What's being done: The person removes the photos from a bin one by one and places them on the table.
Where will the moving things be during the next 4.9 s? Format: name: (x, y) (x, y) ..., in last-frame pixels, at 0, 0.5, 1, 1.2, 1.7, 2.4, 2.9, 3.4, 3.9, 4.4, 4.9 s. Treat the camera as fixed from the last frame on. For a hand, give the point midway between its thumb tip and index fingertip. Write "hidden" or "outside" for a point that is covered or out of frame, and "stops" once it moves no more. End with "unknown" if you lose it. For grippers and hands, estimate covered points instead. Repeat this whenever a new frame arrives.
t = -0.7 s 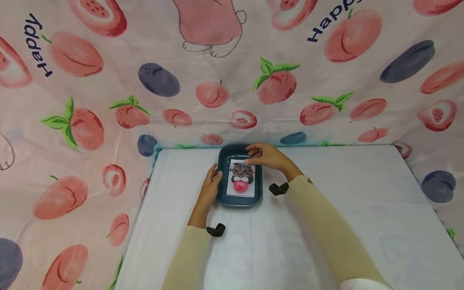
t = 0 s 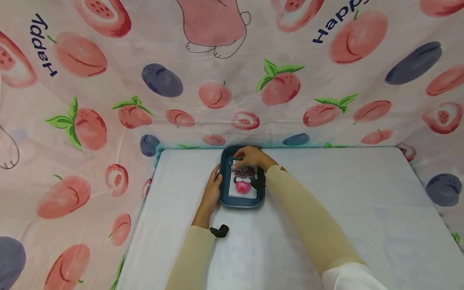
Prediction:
photo of a cat with a pink ball: (244, 179) (242, 181) (241, 187) (241, 188) (241, 187) (238, 180) (243, 174) (261, 168) (277, 169) (283, 172) (280, 175)
right hand: (234, 161) (235, 167) (237, 174) (237, 175) (237, 175) (238, 168) (242, 158) (258, 151) (275, 153) (279, 157) (277, 161)

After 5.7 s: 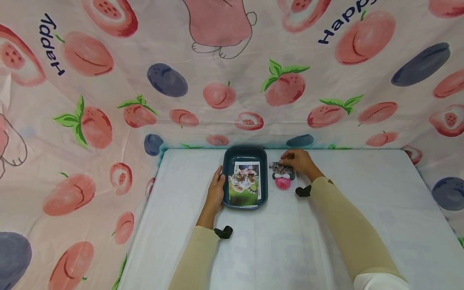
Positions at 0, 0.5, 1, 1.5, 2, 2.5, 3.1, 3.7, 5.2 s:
green photo of a tiger cub: (244, 188) (244, 188) (244, 188) (244, 188) (244, 188) (242, 188) (242, 190) (243, 190) (291, 179)
right hand: (281, 161) (279, 153) (253, 153) (235, 168) (233, 172) (236, 174) (239, 175) (238, 175) (288, 163)

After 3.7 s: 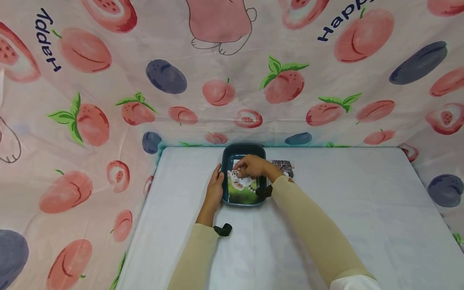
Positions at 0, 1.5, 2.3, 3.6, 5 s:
green photo of a tiger cub: (243, 186) (290, 178) (287, 205) (285, 209) (281, 213)
right hand: (237, 173) (287, 162) (284, 189) (283, 194) (250, 160)

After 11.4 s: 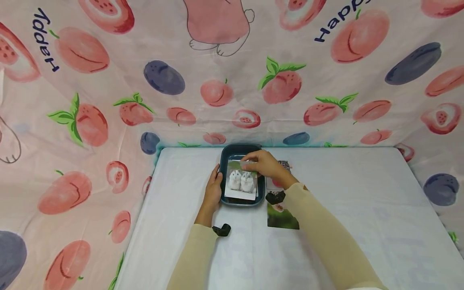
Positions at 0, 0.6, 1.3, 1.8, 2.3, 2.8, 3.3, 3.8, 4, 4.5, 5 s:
photo of two white hamsters: (241, 180) (274, 174) (306, 207) (310, 221) (309, 220) (309, 220) (307, 212) stops
right hand: (242, 165) (274, 165) (310, 189) (313, 195) (312, 195) (312, 197) (310, 192) (278, 167) (259, 163) (236, 163) (233, 171)

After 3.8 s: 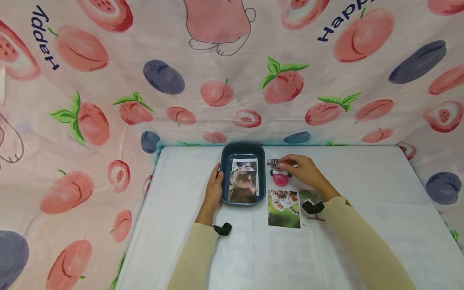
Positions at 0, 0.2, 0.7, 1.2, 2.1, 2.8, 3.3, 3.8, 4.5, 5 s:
dark photo of a brown animal: (243, 185) (243, 185) (243, 185) (243, 185) (242, 186) (242, 185) (242, 182) (252, 176) (292, 172) (312, 170)
right hand: (279, 164) (260, 160) (237, 161) (234, 169) (236, 172) (237, 171) (239, 168) (252, 161) (292, 156) (312, 155)

